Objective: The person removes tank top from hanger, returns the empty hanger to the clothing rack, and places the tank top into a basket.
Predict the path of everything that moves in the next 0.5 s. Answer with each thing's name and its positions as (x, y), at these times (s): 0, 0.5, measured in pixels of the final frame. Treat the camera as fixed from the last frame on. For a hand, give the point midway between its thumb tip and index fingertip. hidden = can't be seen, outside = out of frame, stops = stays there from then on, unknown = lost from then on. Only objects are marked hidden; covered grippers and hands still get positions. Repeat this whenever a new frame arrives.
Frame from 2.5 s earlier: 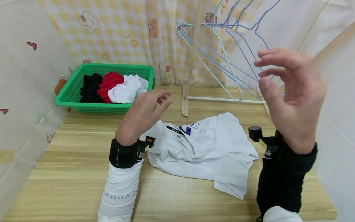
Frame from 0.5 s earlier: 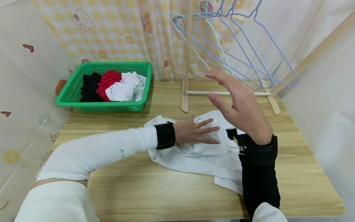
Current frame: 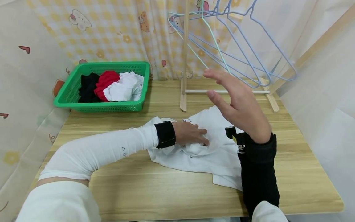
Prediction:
left hand: (195, 143) (188, 145)

